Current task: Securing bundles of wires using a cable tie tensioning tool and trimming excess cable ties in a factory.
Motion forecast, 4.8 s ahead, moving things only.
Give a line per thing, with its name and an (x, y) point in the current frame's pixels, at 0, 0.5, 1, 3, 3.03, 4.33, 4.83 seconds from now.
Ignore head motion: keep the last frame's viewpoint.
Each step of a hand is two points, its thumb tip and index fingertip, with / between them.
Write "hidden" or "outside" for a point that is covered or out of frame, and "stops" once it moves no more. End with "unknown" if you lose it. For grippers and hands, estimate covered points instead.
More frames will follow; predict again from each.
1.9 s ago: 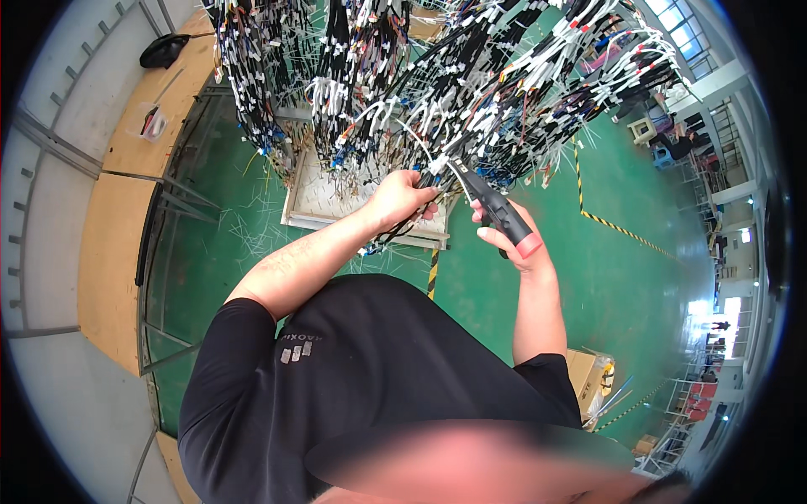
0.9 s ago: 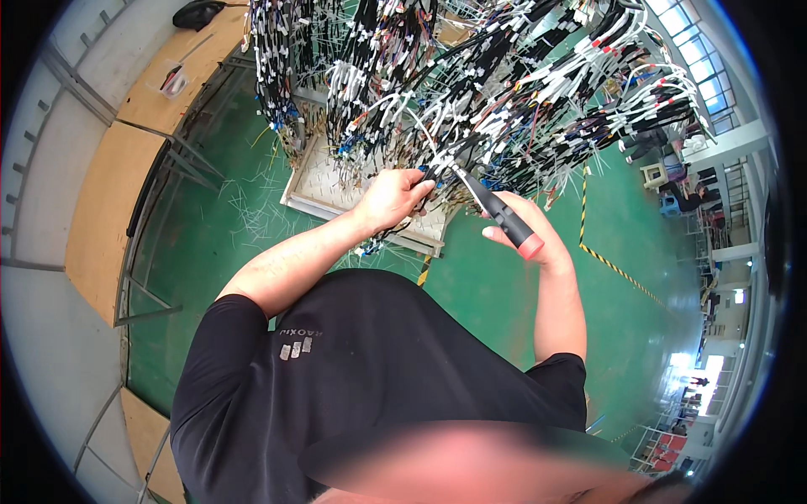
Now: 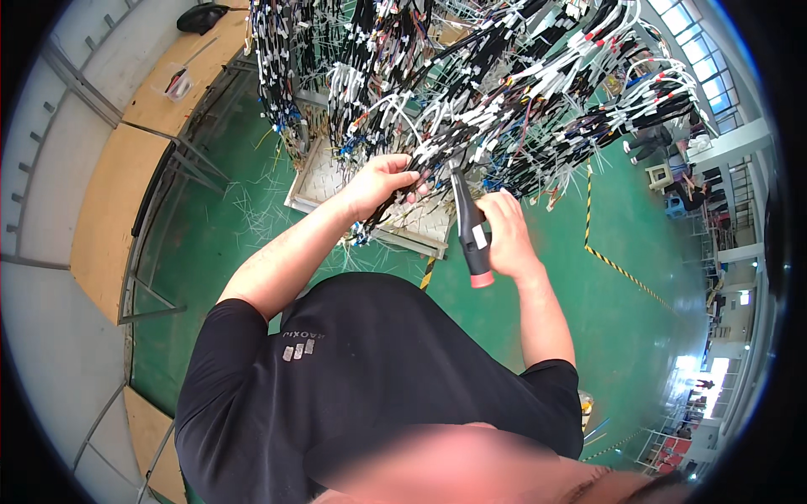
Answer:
black cable tie gun with red cap: (470, 227) (457, 244) (462, 218) (460, 212) (458, 213) (475, 187) (466, 179)
black wire harness bundle with blue connectors: (431, 154) (430, 151) (409, 119) (424, 135) (424, 134) (394, 125) (412, 144)
left hand: (418, 174)/(425, 175) (426, 184)/(418, 178) (394, 138)/(383, 128) (406, 146)/(391, 162) (405, 145)/(390, 162) (385, 157)/(370, 143) (399, 166)/(392, 151)
right hand: (474, 230)/(480, 206) (451, 239)/(465, 219) (438, 222)/(447, 201) (437, 210)/(449, 192) (437, 210)/(449, 197) (447, 198)/(448, 168) (433, 186)/(448, 152)

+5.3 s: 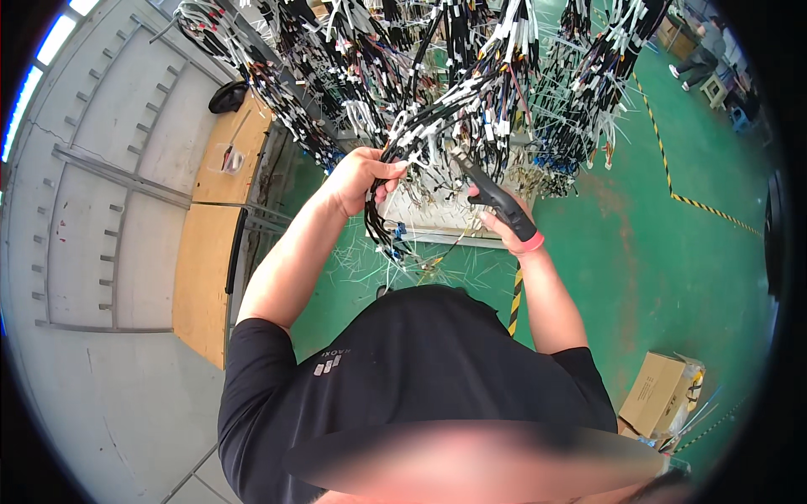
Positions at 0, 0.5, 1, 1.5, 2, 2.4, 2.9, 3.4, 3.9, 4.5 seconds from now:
black cable tie gun with red cap: (498, 203) (484, 215) (482, 232) (470, 182) (419, 136) (381, 99) (414, 272) (384, 300) (437, 314) (463, 328)
black wire harness bundle with blue connectors: (403, 141) (408, 142) (409, 141) (429, 175) (371, 165) (376, 163) (353, 204) (381, 240) (372, 229) (362, 252)
left hand: (403, 165)/(400, 173) (409, 169)/(401, 176) (414, 170)/(408, 175) (421, 178)/(425, 175) (373, 250)/(377, 213) (370, 260)/(389, 235) (313, 258)/(330, 262) (343, 293)/(344, 289) (345, 283)/(346, 290) (343, 302)/(353, 298)
right hand: (483, 216)/(473, 190) (468, 236)/(456, 211) (470, 236)/(481, 227) (448, 219)/(440, 182) (407, 176)/(391, 146) (384, 135)/(368, 102) (389, 297)/(395, 263) (362, 325)/(361, 296) (419, 344)/(408, 313) (441, 343)/(442, 327)

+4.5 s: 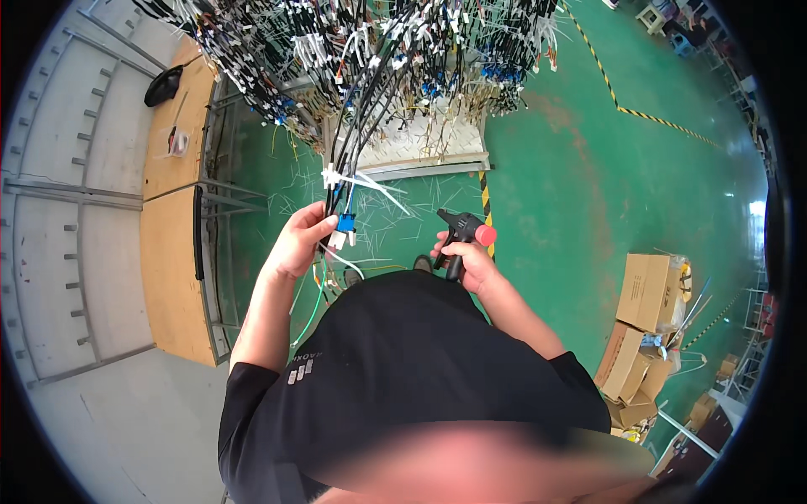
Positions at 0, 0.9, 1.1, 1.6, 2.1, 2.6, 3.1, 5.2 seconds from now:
black cable tie gun with red cap: (463, 229) (459, 200) (480, 196) (448, 202) (435, 223) (434, 221) (418, 237) (451, 199)
black wire harness bundle with blue connectors: (347, 157) (369, 163) (367, 162) (375, 152) (375, 154) (374, 153) (360, 163) (356, 159)
left hand: (337, 217)/(345, 213) (364, 211)/(372, 212) (360, 208)/(363, 204) (353, 212)/(350, 175) (352, 215)/(352, 178) (348, 218)/(351, 179) (354, 209)/(356, 192) (340, 200)/(356, 199)
right hand: (445, 250)/(440, 234) (434, 231)/(431, 197) (451, 218)/(449, 178) (436, 232)/(427, 209) (419, 241)/(413, 211) (416, 240)/(423, 220) (429, 228)/(423, 206) (440, 228)/(416, 194)

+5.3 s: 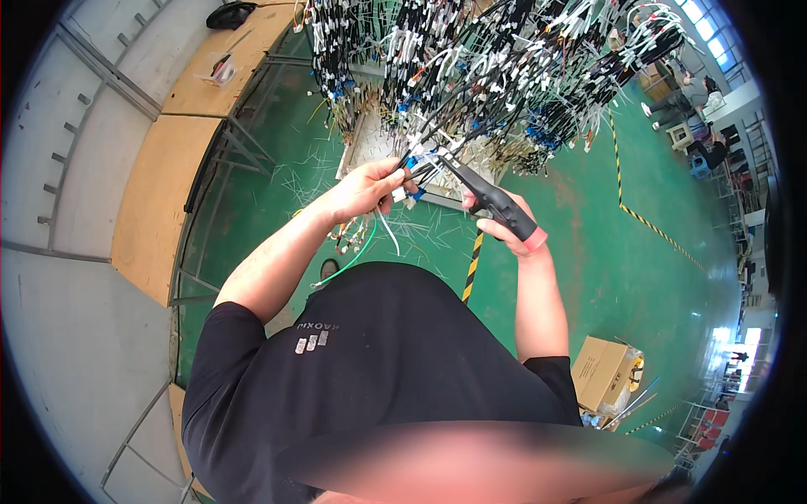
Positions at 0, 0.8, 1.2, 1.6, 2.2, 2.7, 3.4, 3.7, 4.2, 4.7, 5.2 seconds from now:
black cable tie gun with red cap: (497, 205) (487, 202) (485, 201) (477, 219) (498, 218) (506, 213) (492, 213) (485, 212) (473, 224) (491, 214) (484, 168)
black wire harness bundle with blue connectors: (429, 145) (427, 143) (430, 142) (431, 144) (430, 146) (432, 148) (434, 149) (434, 151) (429, 141) (428, 142) (443, 102)
left hand: (401, 175)/(412, 181) (402, 171)/(416, 178) (411, 176)/(415, 191) (405, 174)/(405, 190) (421, 188)/(415, 185) (423, 198)/(406, 191) (420, 193)/(410, 188) (424, 206)/(415, 199) (415, 186)/(411, 185) (410, 164)/(407, 187) (406, 144)/(375, 175)
right hand: (482, 225)/(469, 192) (475, 220)/(461, 187) (465, 223)/(454, 193) (459, 232)/(464, 207) (476, 239)/(473, 211) (488, 239)/(481, 208) (473, 238)/(465, 205) (462, 230)/(457, 201) (465, 231)/(478, 213) (465, 224)/(472, 195) (461, 176)/(462, 146)

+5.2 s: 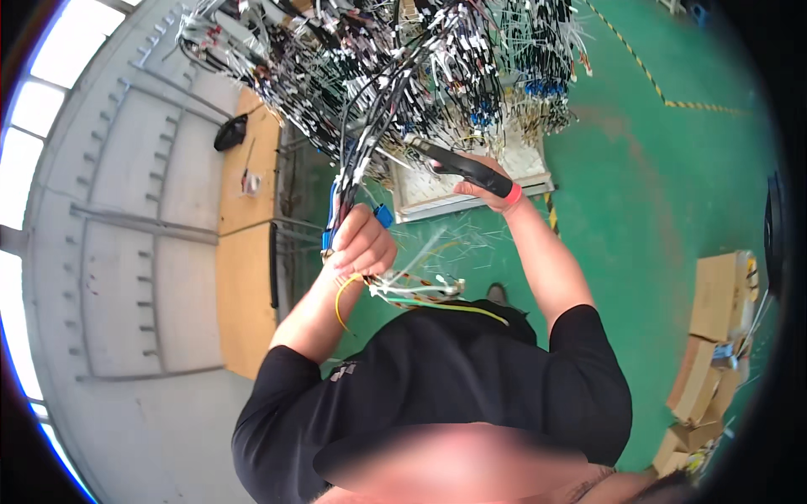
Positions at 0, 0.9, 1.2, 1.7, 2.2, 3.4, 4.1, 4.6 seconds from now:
black cable tie gun with red cap: (470, 170) (436, 158) (441, 163) (442, 170) (450, 171) (439, 172) (342, 130) (446, 206)
black wire harness bundle with blue connectors: (356, 157) (358, 150) (358, 151) (359, 152) (374, 152) (409, 198) (357, 175) (367, 202)
left hand: (342, 214)/(334, 250) (339, 219)/(330, 246) (340, 224)/(331, 247) (341, 229)/(333, 247) (363, 230)/(353, 254) (407, 207)/(421, 231) (413, 258)/(416, 233) (353, 261)/(363, 264)
right hand: (451, 191)/(439, 161) (433, 185)/(400, 158) (429, 191)/(405, 157) (428, 199)/(405, 162) (431, 196)/(422, 189) (443, 218)/(418, 197) (350, 168)/(326, 143) (437, 239)/(423, 213)

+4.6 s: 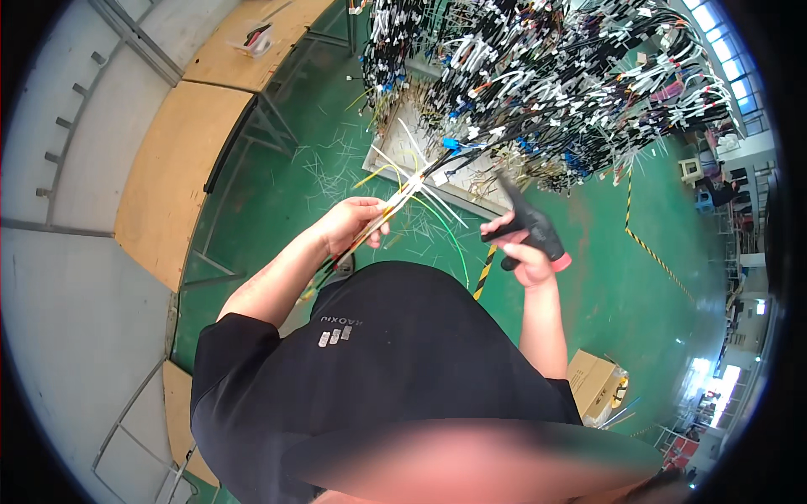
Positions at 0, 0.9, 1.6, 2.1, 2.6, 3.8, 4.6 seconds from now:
black cable tie gun with red cap: (533, 228) (498, 254) (493, 257) (490, 267) (491, 273) (496, 257) (498, 269)
black wire harness bundle with blue connectors: (439, 161) (446, 177) (447, 180) (450, 184) (448, 180) (466, 187) (468, 195)
left hand: (384, 207)/(391, 216) (404, 227)/(404, 230) (412, 227)/(410, 231) (417, 237)/(416, 238) (416, 235)/(414, 231) (425, 246)/(428, 243) (426, 233)/(428, 243)
right hand: (509, 247)/(505, 216) (483, 275)/(474, 244) (478, 275)/(467, 248) (475, 280)/(467, 256) (471, 282)/(477, 266) (484, 268)/(474, 247) (486, 282)/(480, 257)

